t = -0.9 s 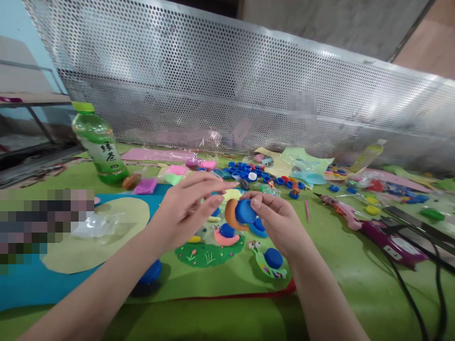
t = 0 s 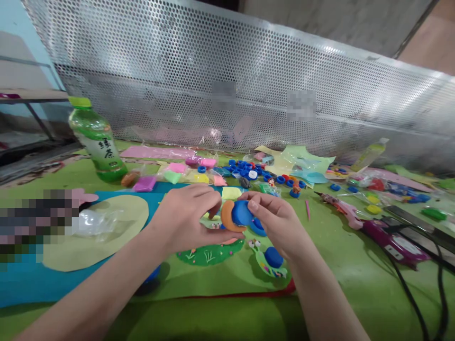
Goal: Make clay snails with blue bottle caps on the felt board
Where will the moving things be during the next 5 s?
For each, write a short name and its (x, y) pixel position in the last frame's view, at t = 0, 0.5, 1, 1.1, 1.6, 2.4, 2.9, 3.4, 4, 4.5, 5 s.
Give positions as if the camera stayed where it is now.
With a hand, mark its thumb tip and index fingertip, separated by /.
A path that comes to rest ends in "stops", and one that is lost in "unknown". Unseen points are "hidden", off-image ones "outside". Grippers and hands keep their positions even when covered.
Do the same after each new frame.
orange clay snail with blue cap: (237, 215) (238, 216) (240, 229) (237, 230) (250, 275) (247, 214) (233, 217) stops
left hand: (241, 233)/(209, 218) (237, 245)/(200, 217) (234, 266)/(199, 218) (233, 267)/(198, 220) (236, 281)/(191, 238) (227, 235)/(194, 221) (232, 234)/(196, 222) (234, 235)/(209, 212) (218, 194)/(200, 212) (223, 203)/(205, 222) (222, 202)/(202, 220)
right hand: (248, 201)/(251, 213) (246, 201)/(245, 215) (243, 213)/(241, 222) (244, 219)/(237, 218) (277, 289)/(267, 255) (257, 204)/(255, 202) (239, 203)/(243, 211) (236, 202)/(241, 213) (237, 202)/(240, 211) (235, 204)/(239, 212) (234, 205)/(238, 212)

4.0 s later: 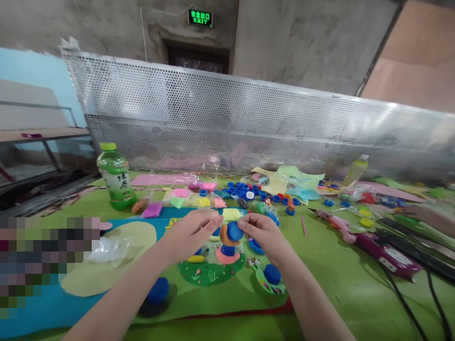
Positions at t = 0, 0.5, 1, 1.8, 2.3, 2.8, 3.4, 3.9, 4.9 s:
left hand: (221, 215)/(206, 232) (225, 223)/(211, 240) (224, 222)/(208, 238) (222, 222)/(202, 235) (221, 225)/(203, 236) (221, 224)/(202, 234) (221, 226)/(203, 237) (222, 225)/(204, 236) (228, 223)/(211, 236)

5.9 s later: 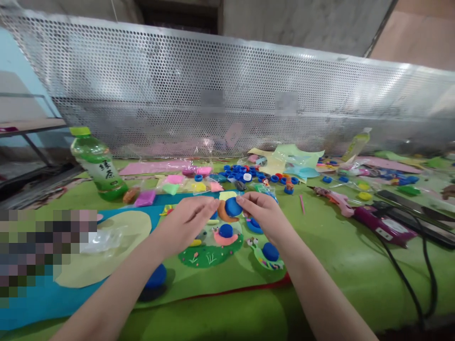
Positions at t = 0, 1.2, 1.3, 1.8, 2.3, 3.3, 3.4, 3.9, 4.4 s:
orange clay snail with blue cap: (230, 209) (231, 208) (230, 207) (231, 206) (225, 217) (159, 240) (154, 242) (157, 238) (157, 238)
plastic bag of orange-brown clay: (132, 196) (132, 196) (132, 196) (132, 196) (132, 196) (135, 194) (135, 196) (152, 193) (152, 194)
left hand: (218, 201)/(203, 220) (234, 226)/(203, 217) (234, 225)/(203, 217) (234, 229)/(200, 216) (229, 238)/(189, 215) (134, 198)/(133, 190) (135, 198)/(134, 190) (150, 199)/(156, 181) (155, 202)/(161, 184)
right hand: (236, 196)/(239, 208) (236, 195)/(241, 208) (236, 194)/(241, 208) (235, 195)/(240, 208) (229, 203)/(235, 215) unknown

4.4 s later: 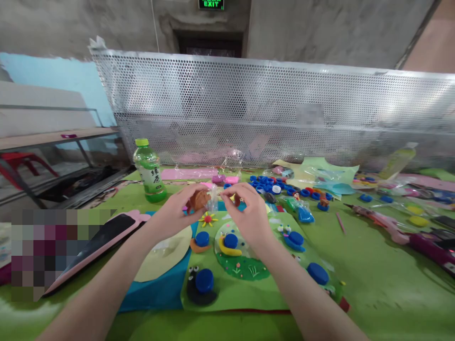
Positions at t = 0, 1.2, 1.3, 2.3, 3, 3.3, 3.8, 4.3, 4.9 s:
plastic bag of orange-brown clay: (201, 199) (187, 195) (174, 192) hidden (193, 211) (207, 212) (207, 210) (212, 217) (212, 213)
left hand: (206, 207)/(209, 190) (203, 199)/(193, 187) (189, 196)/(179, 190) (198, 216)/(199, 201) (201, 216)/(201, 200) (215, 223)/(215, 202) (215, 219)/(221, 200) (218, 221)/(230, 203) (221, 221)/(231, 198)
right hand: (225, 198)/(220, 200) (245, 184)/(237, 187) (248, 179)/(240, 187) (218, 207)/(212, 216) (214, 212)/(210, 213) (213, 212)/(211, 212) (214, 213)/(216, 208) (215, 215)/(210, 218) (214, 216)/(211, 216)

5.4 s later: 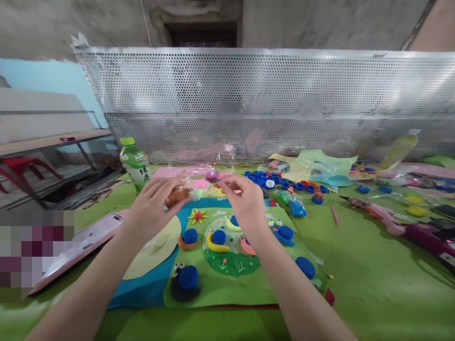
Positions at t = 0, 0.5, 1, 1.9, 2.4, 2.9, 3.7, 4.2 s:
plastic bag of orange-brown clay: (178, 195) (134, 198) hidden hidden hidden hidden hidden hidden
small pinch of orange-brown clay: (218, 184) (210, 188) (196, 213) hidden hidden hidden hidden hidden
left hand: (186, 199)/(186, 179) (180, 207)/(175, 193) (196, 215)/(204, 209) (188, 205)/(190, 200) unknown
right hand: (220, 185)/(217, 188) (214, 186)/(211, 192) (198, 213)/(197, 220) unknown

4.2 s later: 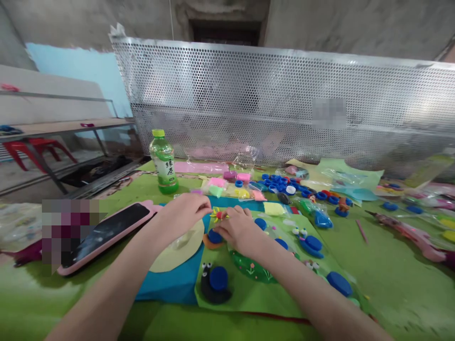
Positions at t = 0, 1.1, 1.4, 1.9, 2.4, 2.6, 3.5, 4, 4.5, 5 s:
orange clay snail with blue cap: (214, 238) (240, 212) (253, 211) (252, 214) (253, 215) (252, 216) (254, 215) (257, 213) (260, 209) (260, 210)
small pinch of orange-brown clay: hidden (218, 195) (221, 202) (226, 202) (225, 196) (226, 204) (224, 192) (221, 196) (221, 197) (218, 194)
left hand: (210, 208)/(207, 216) (219, 199)/(218, 198) (222, 202)/(215, 204) (224, 201)/(222, 202) (224, 198)/(226, 196) (225, 205)/(220, 204) (219, 197)/(223, 187) (219, 199)/(219, 186) (219, 201)/(215, 198) (216, 196)/(211, 193)
right hand: (215, 230)/(218, 231) (243, 211)/(242, 207) (255, 210)/(253, 205) (252, 215)/(251, 208) (252, 215)/(252, 209) (252, 216)/(252, 210) (255, 217)/(253, 210) (257, 215)/(255, 208) (261, 209)/(258, 204) (261, 210)/(258, 204)

